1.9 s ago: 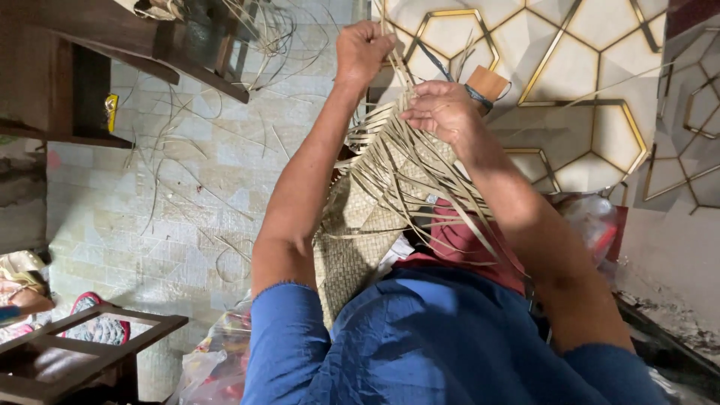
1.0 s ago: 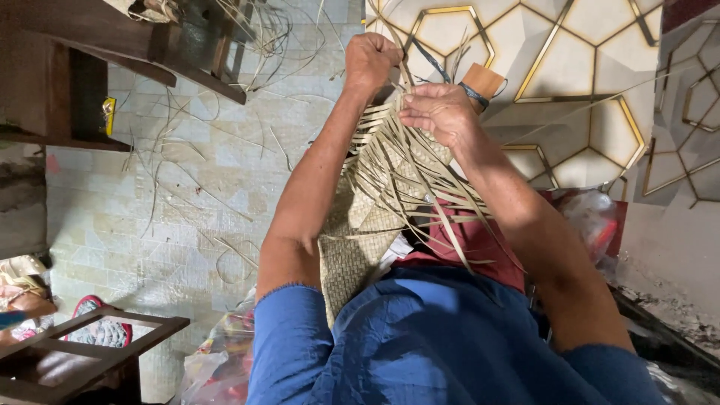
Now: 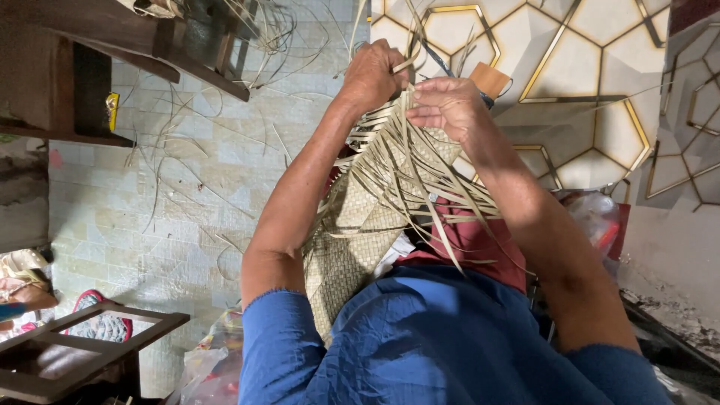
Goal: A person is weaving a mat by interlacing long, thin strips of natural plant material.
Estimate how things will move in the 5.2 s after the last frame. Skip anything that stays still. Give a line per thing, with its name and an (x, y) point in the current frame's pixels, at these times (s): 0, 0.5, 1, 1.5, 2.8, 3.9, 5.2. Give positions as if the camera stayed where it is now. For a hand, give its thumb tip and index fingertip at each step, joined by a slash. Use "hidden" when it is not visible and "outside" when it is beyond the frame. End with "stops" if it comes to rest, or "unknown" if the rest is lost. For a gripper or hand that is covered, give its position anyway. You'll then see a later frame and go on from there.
left hand: (408, 79)/(406, 82) (420, 86)/(412, 96) (398, 100)/(400, 99) (278, 74)/(236, 60) (405, 81)/(400, 90) (410, 83)/(391, 100) (397, 82)/(403, 79)
right hand: (413, 96)/(414, 91) (411, 89)/(414, 88) (410, 89)/(412, 90) (413, 85)/(414, 86) (411, 101)/(412, 103) (416, 0)/(417, 5) (415, 68)/(401, 65)

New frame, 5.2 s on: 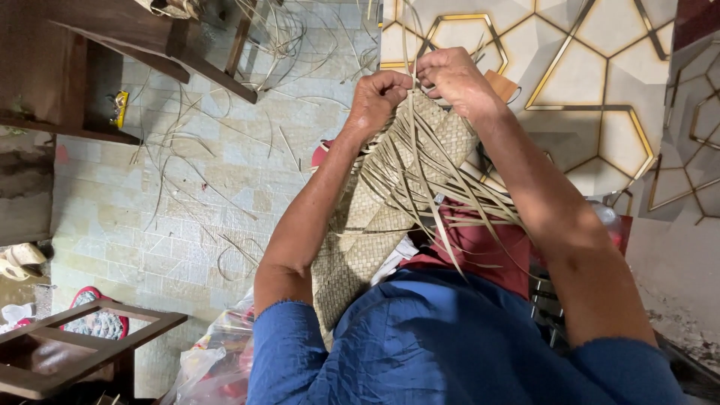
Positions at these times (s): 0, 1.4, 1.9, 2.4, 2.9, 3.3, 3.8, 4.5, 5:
left hand: (405, 88)/(411, 84) (405, 88)/(411, 91) (405, 90)/(412, 92) (406, 110)/(410, 92) (405, 105)/(407, 93) (403, 104)/(406, 93) (393, 102)/(399, 86) (389, 114)/(397, 111) (394, 113)/(389, 118)
right hand: (423, 74)/(410, 71) (429, 107)/(433, 80) (419, 110)/(418, 111) (413, 105)/(421, 108) (427, 108)/(427, 108) (419, 117)/(425, 119) (409, 129)/(421, 122) (408, 118)/(415, 115) (410, 119)/(416, 111)

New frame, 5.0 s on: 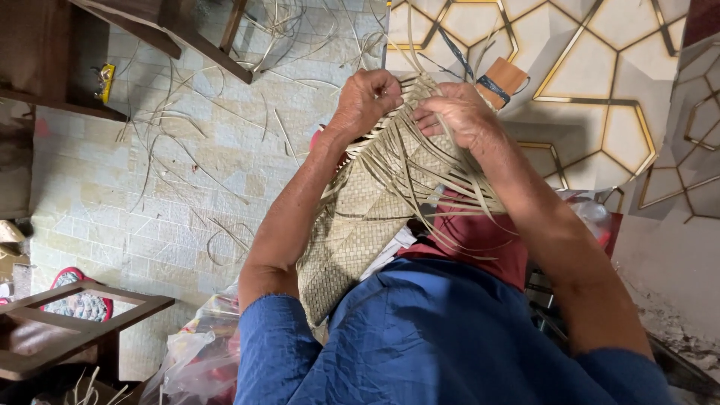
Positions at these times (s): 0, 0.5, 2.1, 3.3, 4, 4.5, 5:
left hand: (400, 99)/(395, 104) (406, 101)/(404, 102) (402, 99)/(393, 112) (399, 92)/(396, 102) (388, 75)/(382, 75) (370, 67)/(366, 66) (394, 95)/(383, 103)

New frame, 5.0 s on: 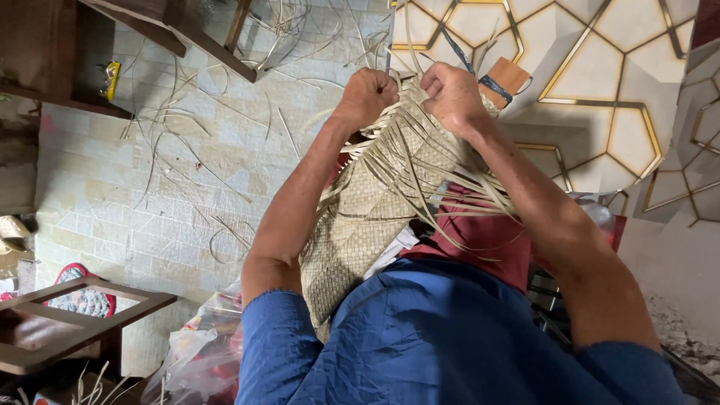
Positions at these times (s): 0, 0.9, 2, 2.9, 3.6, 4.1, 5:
left hand: (397, 97)/(386, 104) (401, 97)/(386, 105) (408, 96)/(393, 105) (412, 95)/(402, 103) (405, 94)/(407, 94) (404, 68)/(395, 92) (366, 70)/(352, 72)
right hand: (421, 106)/(420, 90) (406, 76)/(407, 80) (422, 98)/(418, 97) (451, 42)/(454, 10) (415, 94)/(409, 87) (416, 95)/(417, 91) (428, 99)/(421, 111)

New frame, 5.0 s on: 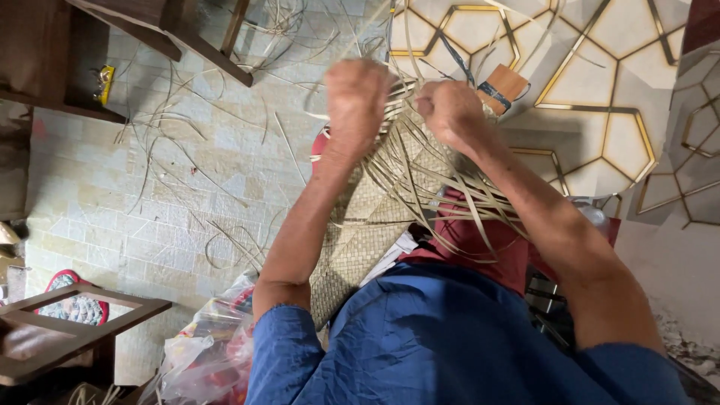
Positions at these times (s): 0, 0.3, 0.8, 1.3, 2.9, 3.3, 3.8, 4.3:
left hand: (366, 76)/(352, 77) (396, 91)/(391, 104) (399, 92)/(386, 105) (398, 92)/(387, 104) (405, 96)/(387, 103) (404, 102)/(399, 113) (404, 100)/(392, 108) (413, 95)/(400, 97)
right hand: (426, 105)/(420, 116) (411, 124)/(414, 133) (417, 93)/(403, 85) (412, 88)/(407, 79) (418, 112)/(418, 113) (442, 40)/(450, 26) (407, 58)/(415, 52) (465, 46)/(442, 35)

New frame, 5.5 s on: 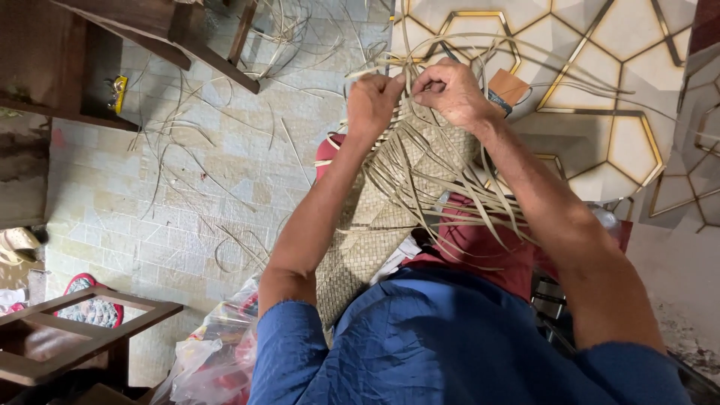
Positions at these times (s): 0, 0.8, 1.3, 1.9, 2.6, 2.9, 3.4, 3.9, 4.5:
left hand: (401, 79)/(384, 103) (249, 58)/(246, 52) (431, 133)/(432, 135) (312, 108)/(269, 107) (407, 94)/(388, 91) (393, 94)/(375, 107) (389, 96)/(393, 100) (396, 97)/(381, 107) (404, 94)/(401, 102)
right hand: (412, 101)/(413, 94) (409, 97)/(406, 96) (433, 58)/(407, 89) (436, 72)/(422, 67) (423, 112)/(413, 111) (425, 115)/(415, 115) (393, 86)/(395, 80) (398, 73)/(401, 77) (411, 99)/(411, 111)

